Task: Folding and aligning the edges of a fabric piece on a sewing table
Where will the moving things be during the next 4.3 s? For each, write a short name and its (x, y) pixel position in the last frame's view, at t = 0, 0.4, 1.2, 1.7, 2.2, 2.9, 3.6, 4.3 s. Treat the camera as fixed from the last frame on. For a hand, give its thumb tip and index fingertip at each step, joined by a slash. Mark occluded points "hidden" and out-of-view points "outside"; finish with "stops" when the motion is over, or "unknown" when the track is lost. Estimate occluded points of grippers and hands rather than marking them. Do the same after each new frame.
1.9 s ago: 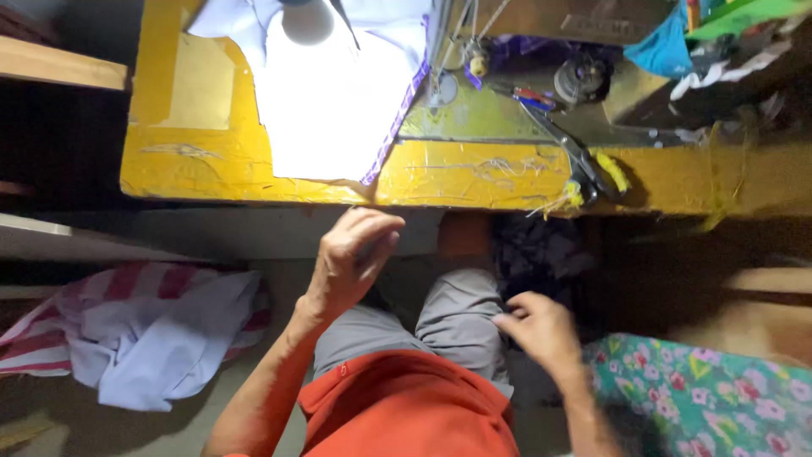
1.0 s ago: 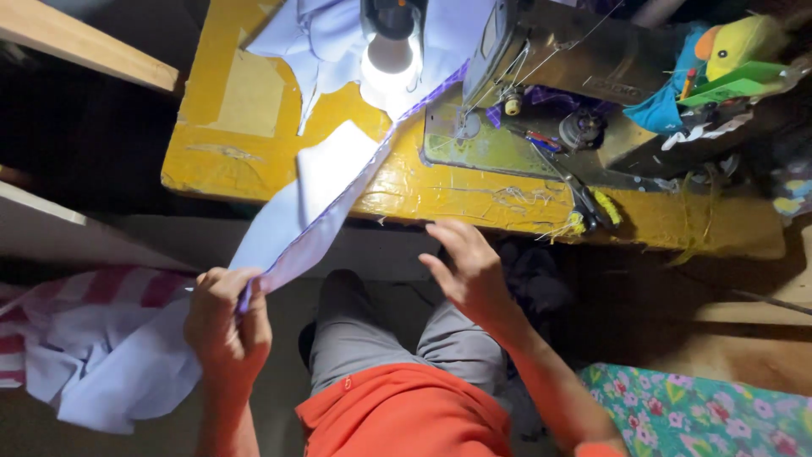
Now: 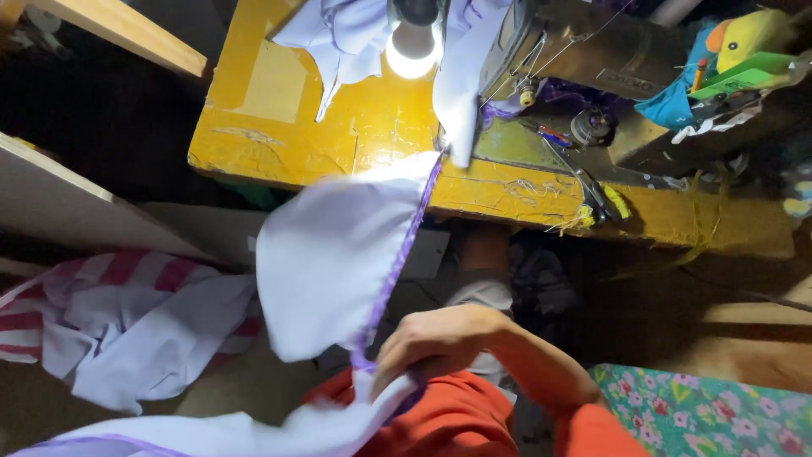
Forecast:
white fabric piece with purple trim: (336, 286) (371, 322) (364, 322) (436, 315) (450, 290) (439, 266) (375, 208) (440, 216)
left hand: (149, 442)/(141, 421) (131, 375)/(141, 348) (269, 374)/(280, 366) (414, 267)/(415, 266) (369, 260)/(374, 265) (364, 238)/(367, 243) (351, 88)/(339, 114) (418, 104)/(396, 116)
right hand: (413, 374)/(375, 402) (547, 355)/(539, 314) (442, 287)/(431, 293) (537, 276)/(538, 263) (459, 127)/(486, 113) (519, 119)/(513, 112) (454, 257)/(451, 263) (528, 250)/(523, 276)

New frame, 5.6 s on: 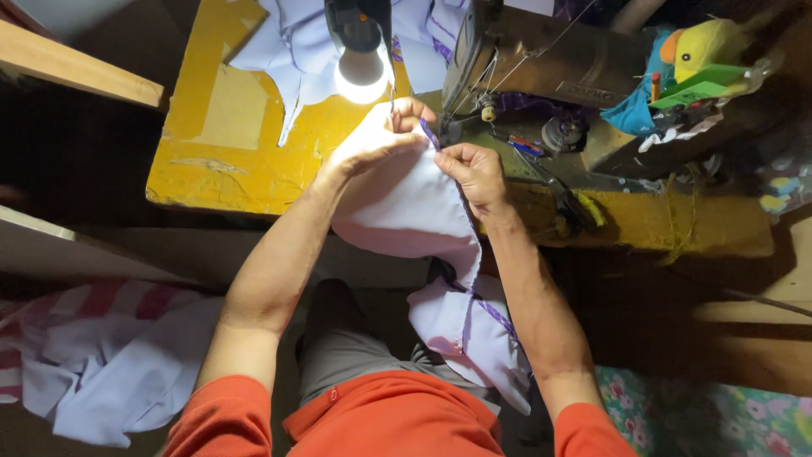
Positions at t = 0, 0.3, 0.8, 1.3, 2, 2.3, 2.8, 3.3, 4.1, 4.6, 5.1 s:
white fabric piece with purple trim: (412, 216) (413, 212) (420, 208) (421, 207) (420, 208) (422, 206) (428, 208) (432, 207) (434, 200) stops
left hand: (431, 145)/(434, 121) (435, 144)/(436, 139) (442, 134)/(441, 132) (444, 134)/(439, 139) (438, 144)/(445, 126) (433, 146)/(450, 127) (449, 152)/(465, 131) (445, 154)/(443, 158) (439, 158)/(448, 150) stops
right hand: (434, 154)/(437, 156) (431, 157)/(436, 157) (475, 173)/(472, 180) (463, 184)/(466, 183) (471, 197)/(468, 189) (459, 205)/(451, 197) (453, 208)/(449, 209) (450, 200)/(454, 175) (449, 180)/(450, 158) (456, 182)/(452, 149) (458, 182)/(458, 149)

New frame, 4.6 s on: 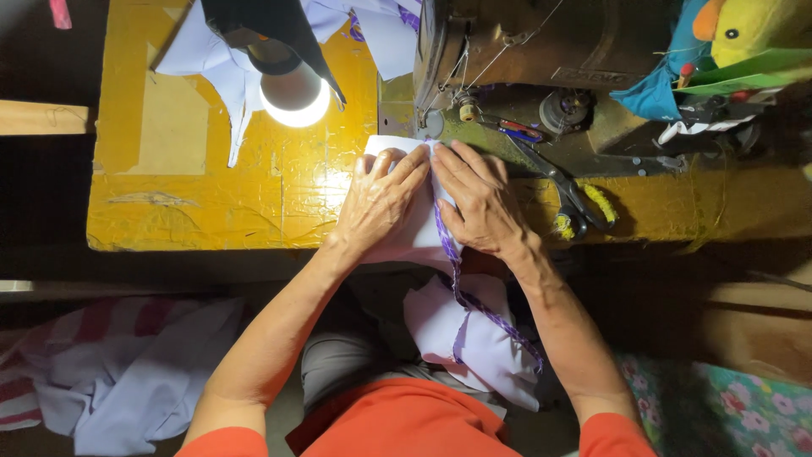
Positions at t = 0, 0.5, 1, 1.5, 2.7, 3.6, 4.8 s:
left hand: (415, 181)/(428, 165) (416, 183)/(430, 161) (416, 184)/(431, 160) (415, 185)/(435, 157) (401, 175)/(418, 148) (402, 172)/(417, 147) (402, 167)/(418, 145)
right hand: (439, 201)/(431, 163) (441, 200)/(438, 161) (442, 198)/(439, 160) (444, 197)/(443, 158) (429, 188)/(427, 146) stops

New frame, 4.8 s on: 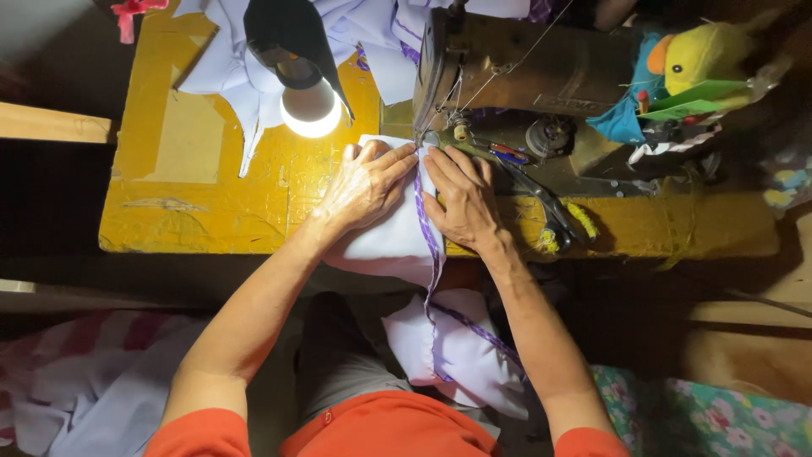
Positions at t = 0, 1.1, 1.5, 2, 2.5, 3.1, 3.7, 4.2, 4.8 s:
white fabric piece with purple trim: (403, 234) (387, 234) (380, 258) (385, 245) (396, 242) (400, 239) (398, 236) (395, 230) (393, 224)
left hand: (403, 179)/(417, 159) (432, 308)/(418, 303) (444, 320)/(440, 322) (425, 283)/(423, 285) (400, 214)/(400, 218) (410, 201)/(408, 203) (415, 199)/(410, 201) (401, 202)/(416, 188) (394, 186)/(414, 169)
right hand: (425, 196)/(425, 161) (442, 271)/(447, 260) (424, 243)/(434, 230) (441, 240)/(440, 227) (432, 254)/(426, 245) (430, 253)/(427, 249) (433, 215)/(426, 190) (424, 218)/(422, 189) (422, 200)/(420, 172)

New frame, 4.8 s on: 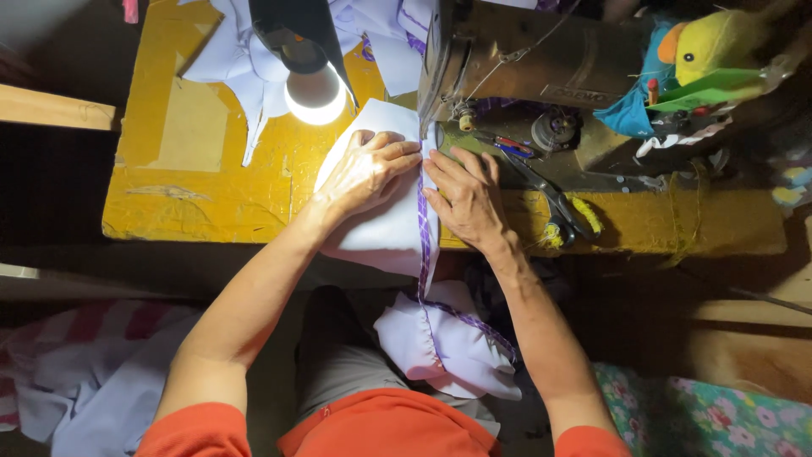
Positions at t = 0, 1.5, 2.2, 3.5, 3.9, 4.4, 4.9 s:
white fabric piece with purple trim: (396, 216) (378, 229) (390, 219) (390, 211) (391, 201) (393, 188) (393, 188)
left hand: (398, 177)/(418, 161) (416, 289)/(418, 292) (401, 200)/(405, 197) (405, 188)/(415, 184) (418, 117)/(418, 93) (418, 103)/(424, 93) (423, 83)/(420, 56)
right hand: (426, 192)/(425, 164) (442, 241)/(440, 227) (423, 250)/(419, 237) (424, 209)/(422, 184) (423, 209)/(423, 183) (422, 196)/(423, 169) (422, 174)/(423, 147)

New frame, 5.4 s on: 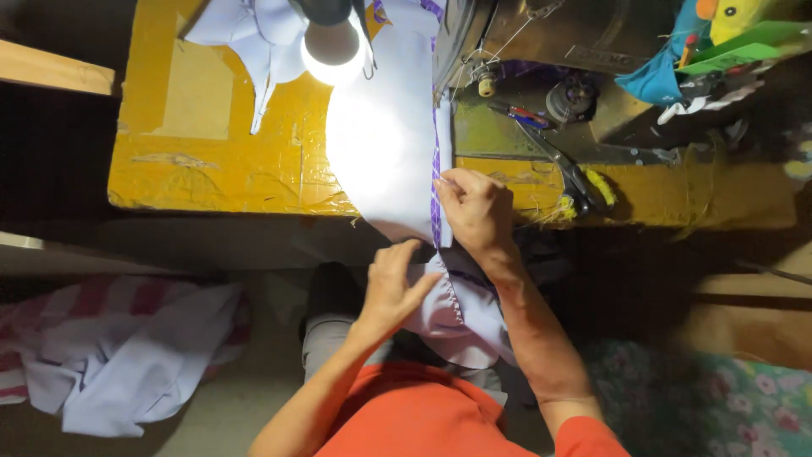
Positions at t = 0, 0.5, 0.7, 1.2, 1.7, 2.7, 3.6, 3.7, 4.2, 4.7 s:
white fabric piece with purple trim: (391, 152) (387, 157) (388, 155) (385, 141) (395, 140) (405, 147) (404, 139) (405, 138) (406, 124) (408, 121)
left hand: (439, 276)/(422, 245) (450, 277)/(465, 280) (437, 267)/(447, 253) (403, 185)/(408, 178) (421, 157)/(422, 158) (415, 110)/(415, 112) (429, 54)/(436, 54) (429, 54)/(439, 44) (426, 37)/(435, 36) (391, 97)/(393, 70)
right hand: (437, 182)/(441, 179) (435, 193)/(443, 180) (450, 193)/(447, 177) (440, 206)/(431, 186) (435, 208)/(430, 197) (440, 164)/(437, 144) (442, 151)/(437, 130) (442, 148)/(438, 125) (442, 126)/(438, 105) (448, 161)/(449, 153)

